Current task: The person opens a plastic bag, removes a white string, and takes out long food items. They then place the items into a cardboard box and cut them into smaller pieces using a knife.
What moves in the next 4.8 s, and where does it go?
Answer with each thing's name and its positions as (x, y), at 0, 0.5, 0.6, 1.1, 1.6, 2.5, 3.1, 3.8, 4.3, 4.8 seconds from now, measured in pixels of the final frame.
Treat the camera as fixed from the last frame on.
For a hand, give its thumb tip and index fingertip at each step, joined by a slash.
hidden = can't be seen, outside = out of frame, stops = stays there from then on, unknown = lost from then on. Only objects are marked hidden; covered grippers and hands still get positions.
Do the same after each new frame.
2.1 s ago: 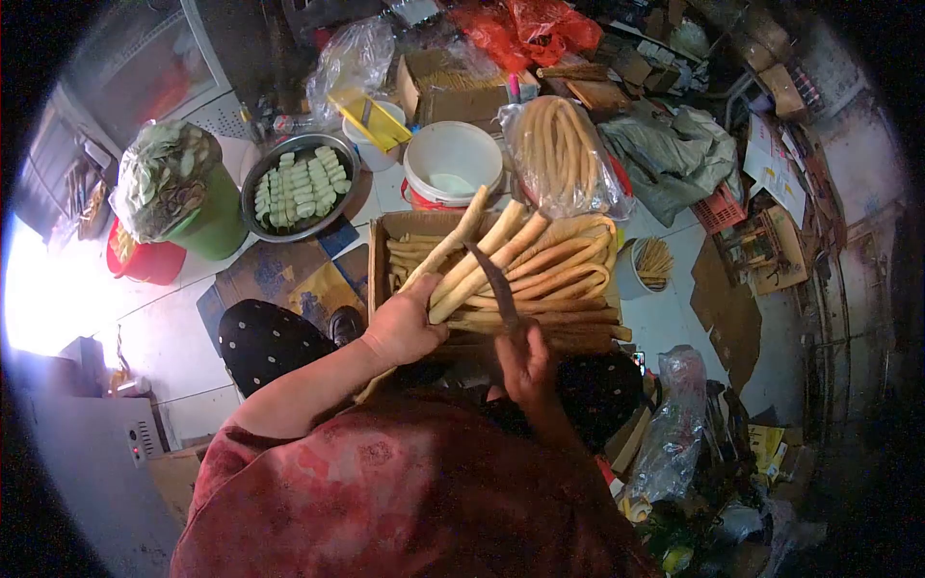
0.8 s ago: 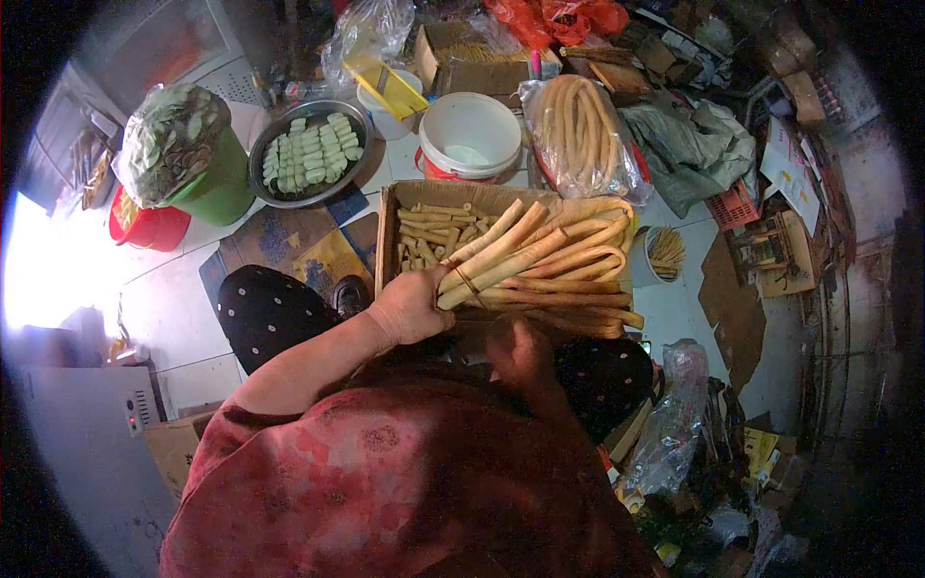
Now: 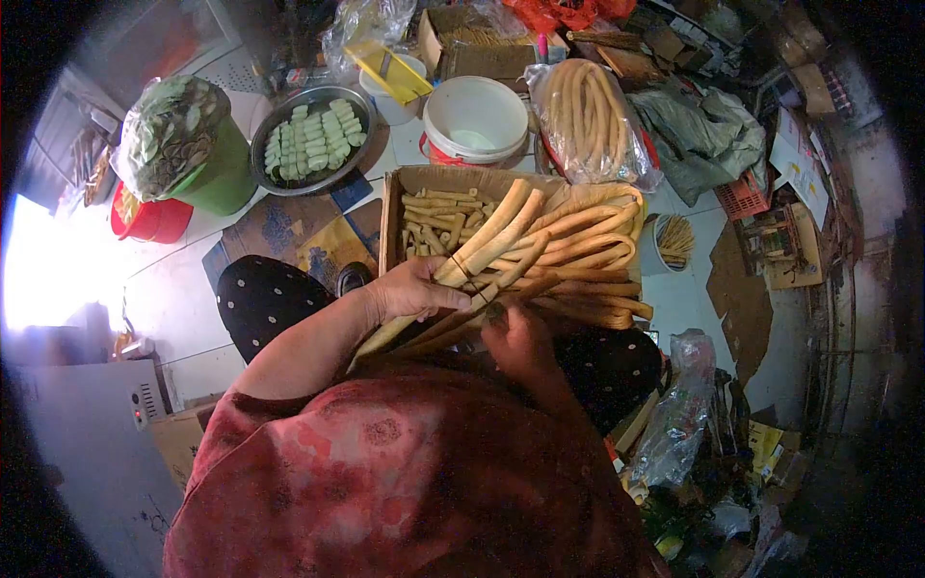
curved dark knife: (476, 286) (478, 283) (479, 282) (479, 287) (468, 276) (490, 233) (542, 218) (525, 165) (453, 220) (401, 261)
bunch of long tan food sticks: (462, 270) (469, 273) (471, 273) (475, 281) (447, 257) (457, 277) (431, 283) (409, 260) (407, 231) (405, 237)
left hand: (456, 309)/(464, 293) (456, 306)/(460, 285) (458, 305)/(461, 281) (464, 310)/(460, 288) (442, 281)/(441, 267) (460, 301)/(449, 261) (396, 323)/(402, 285) (371, 306)/(352, 274) (394, 261)/(372, 248) (393, 267)/(376, 252)
right hand: (486, 322)/(495, 304) (490, 328)/(504, 309) (491, 330)/(505, 311) (487, 326)/(505, 302) (479, 311)/(492, 290) (466, 283)/(458, 267) (493, 268)/(494, 253) (472, 225)/(478, 210) (435, 304)/(443, 292) (424, 317)/(435, 302)

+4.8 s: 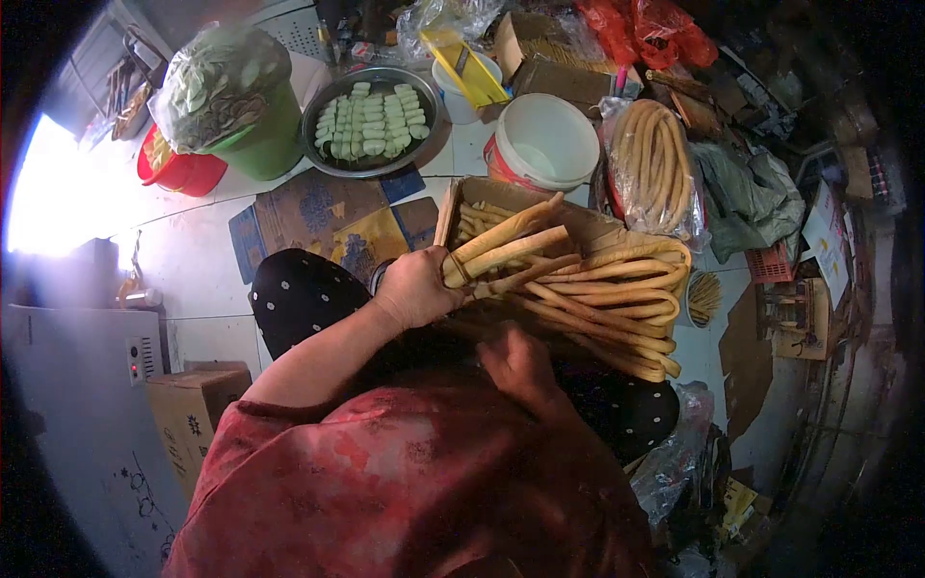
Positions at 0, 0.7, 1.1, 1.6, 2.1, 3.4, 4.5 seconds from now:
curved dark knife: (468, 286) (469, 298) (461, 291) (469, 305) (509, 277) (605, 292) (662, 286)
bunch of long tan food sticks: (480, 264) (484, 279) (479, 281) (477, 283) (467, 293) (541, 306) (536, 325)
left hand: (463, 294)/(444, 272) (460, 313)/(443, 289) (453, 311)/(436, 293) (464, 306)/(438, 289) (458, 307)/(442, 286) (519, 358)/(524, 316) (509, 356)/(510, 352)
right hand: (483, 348)/(494, 333) (478, 339)/(493, 331) (464, 327)/(477, 312) (478, 343)/(489, 333) (493, 316)/(505, 308) (553, 309)/(553, 306) (620, 282)/(616, 269)

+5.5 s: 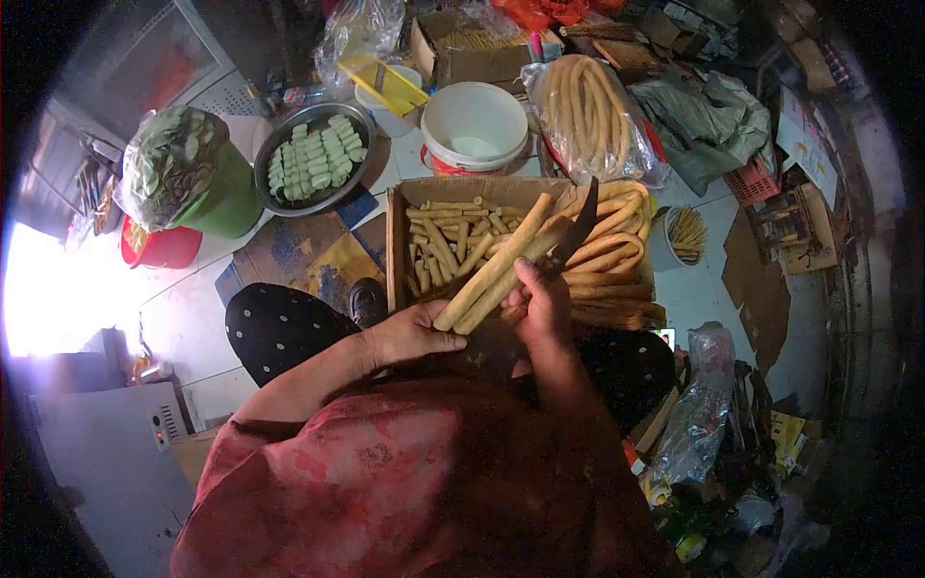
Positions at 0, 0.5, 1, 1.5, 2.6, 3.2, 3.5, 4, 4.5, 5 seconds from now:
curved dark knife: (575, 234) (571, 230) (483, 256) (469, 270) (448, 260) (444, 273) (514, 249) (506, 240) (526, 217) (472, 207)
bunch of long tan food sticks: (484, 286) (491, 278) (451, 231) (436, 258) (432, 276) (449, 288) (435, 266) (451, 299) (449, 273) (440, 282)
left hand: (466, 348)/(473, 316) (471, 341)/(473, 318) (433, 270)/(427, 246) (420, 278)/(421, 249) (411, 296)/(414, 278) (425, 311)/(425, 291) (432, 289)/(431, 268) (457, 333)/(471, 320) (442, 304)/(436, 256) (447, 311)/(443, 270)
right hand: (523, 265)/(517, 262) (527, 268)/(517, 263) (484, 307)/(494, 285) (471, 305)/(485, 285) (454, 306)/(471, 302) (445, 302)/(456, 293) (484, 284)/(491, 280) (471, 293)/(469, 268) (476, 273)/(492, 241) (422, 307)/(446, 247)

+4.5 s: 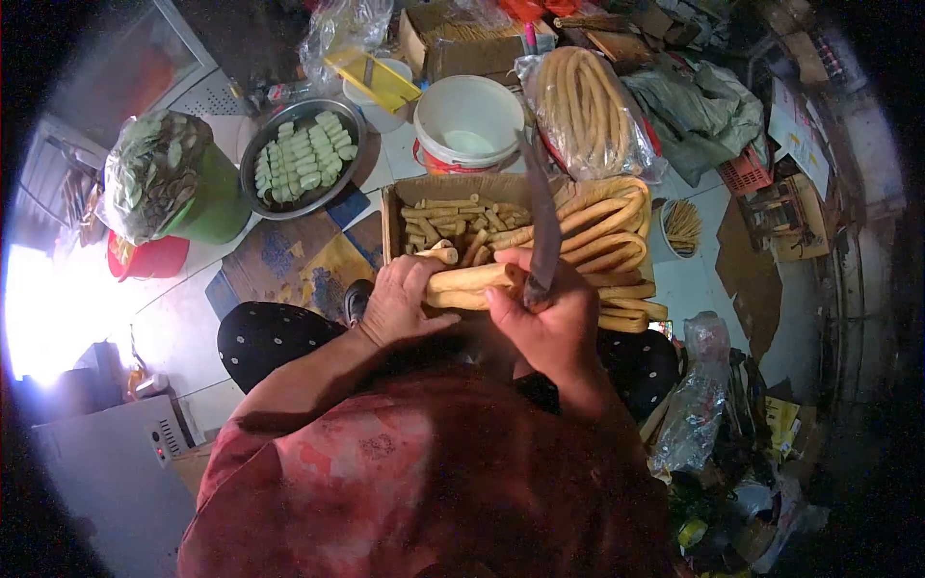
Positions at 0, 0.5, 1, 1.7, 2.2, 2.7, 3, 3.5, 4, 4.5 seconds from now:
curved dark knife: (545, 231) (496, 227) (511, 287) (485, 333) (490, 305) (516, 279) (543, 262) (448, 287) stops
bunch of long tan food sticks: (460, 286) (452, 296) (436, 262) (435, 280) (438, 277) (451, 266) (454, 249) (453, 254) (457, 257) (449, 291)
left hand: (450, 313)/(442, 266) (453, 319)/(448, 277) (438, 303)/(437, 267) (450, 297)/(433, 268) (449, 297)/(432, 269) (440, 300)/(433, 267) (436, 296)/(427, 267) (431, 294)/(421, 280) (431, 295)/(423, 283) (447, 318)/(432, 308)
right hand: (494, 291)/(509, 256) (446, 335)/(469, 271) (486, 332)/(492, 308) (467, 348)/(469, 327) (472, 339)/(477, 324) (485, 325)/(488, 314) (507, 311)/(508, 301) (466, 335)/(482, 320) (468, 332)/(485, 319) (463, 327)/(473, 305)

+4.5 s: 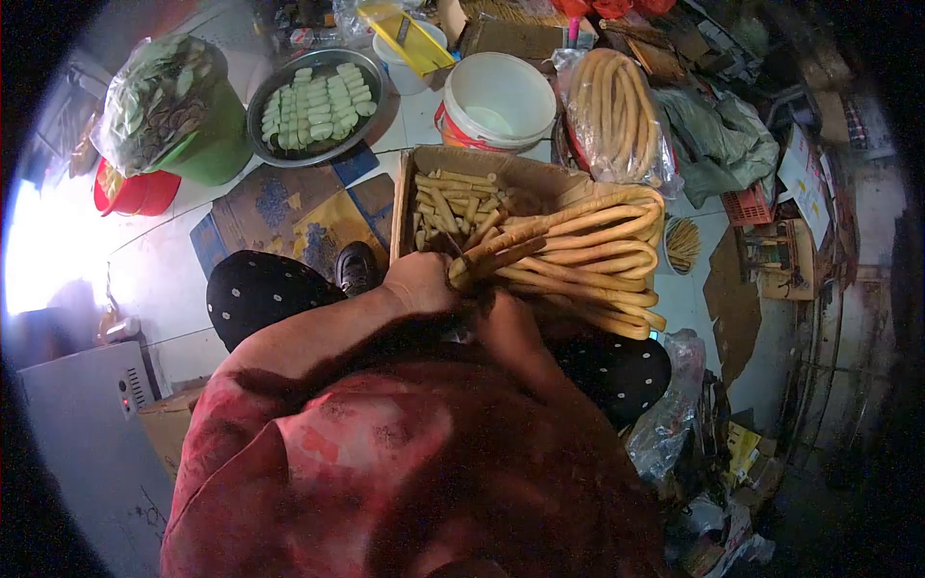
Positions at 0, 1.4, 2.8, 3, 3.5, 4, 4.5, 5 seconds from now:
curved dark knife: (462, 260) (518, 236) (474, 251) (477, 257) (505, 246) (536, 234) (521, 247) (474, 264)
bunch of long tan food sticks: (465, 269) (458, 264) (452, 223) (460, 233) (467, 238) (480, 255) (463, 221) (459, 218)
left hand: (461, 297)/(443, 283) (463, 261)/(473, 238) (456, 237)/(453, 223) (462, 251)/(461, 238) (480, 268)/(477, 257) (480, 253)/(485, 248) (467, 242)/(464, 240) (456, 234)/(453, 223)
right hand: (473, 308)/(485, 286) (487, 272)/(487, 263) (481, 308)/(492, 302) (482, 308)/(496, 301) (487, 285)/(499, 281) (500, 265)/(493, 265) (499, 276)/(506, 269) (476, 308)/(490, 298)

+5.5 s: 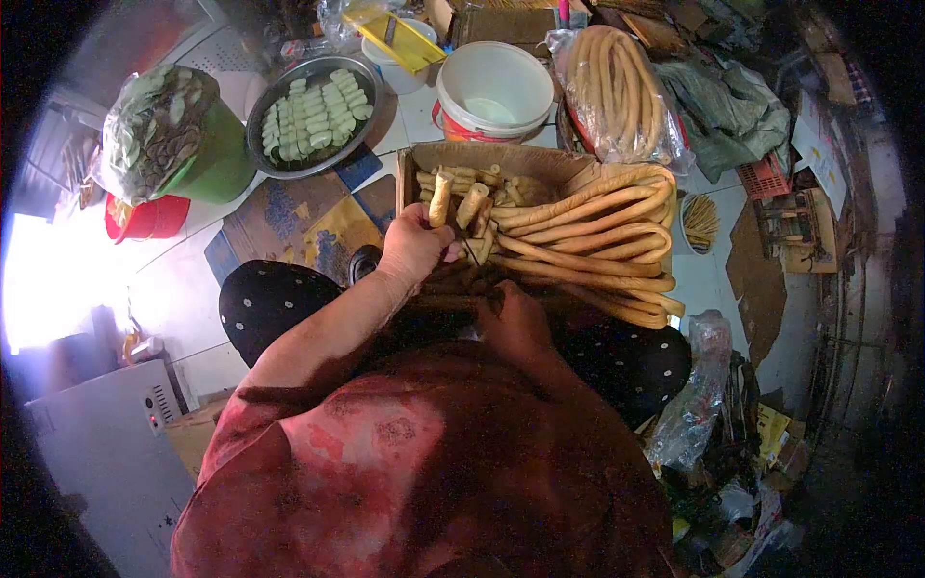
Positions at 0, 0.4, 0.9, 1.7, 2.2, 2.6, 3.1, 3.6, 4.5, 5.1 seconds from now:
curved dark knife: (477, 264) (506, 253) (536, 242) hidden hidden hidden hidden hidden hidden (582, 308)
bunch of long tan food sticks: (455, 214) (468, 229) (460, 219) hidden hidden hidden hidden hidden hidden hidden
bunch of long tan food sticks: (593, 280) (593, 280) (593, 280) (593, 280) (593, 280) (593, 280) (593, 280) (584, 274) (585, 287) (561, 336)
open cardboard box: (528, 227) (528, 227) (528, 227) (528, 227) (528, 227) (528, 227) (528, 227) (533, 231) (553, 242) (553, 242)
left hand: (451, 231)/(446, 223) (464, 259)/(448, 245) (462, 241)/(457, 220) (484, 295)/(500, 271) (458, 325)/(464, 319) (508, 335)/(522, 326) (475, 304)/(505, 281) (394, 168)/(400, 158) (505, 326)/(508, 303) (551, 288)/(569, 289)
right hand: (479, 304)/(497, 293) (477, 305)/(494, 292) (514, 277)/(527, 272) (503, 352)/(502, 343) (536, 395)/(531, 386) (542, 396)/(538, 386) (535, 324)/(531, 303) (620, 273)/(628, 264) (647, 302)/(653, 295) (591, 380)/(593, 355)

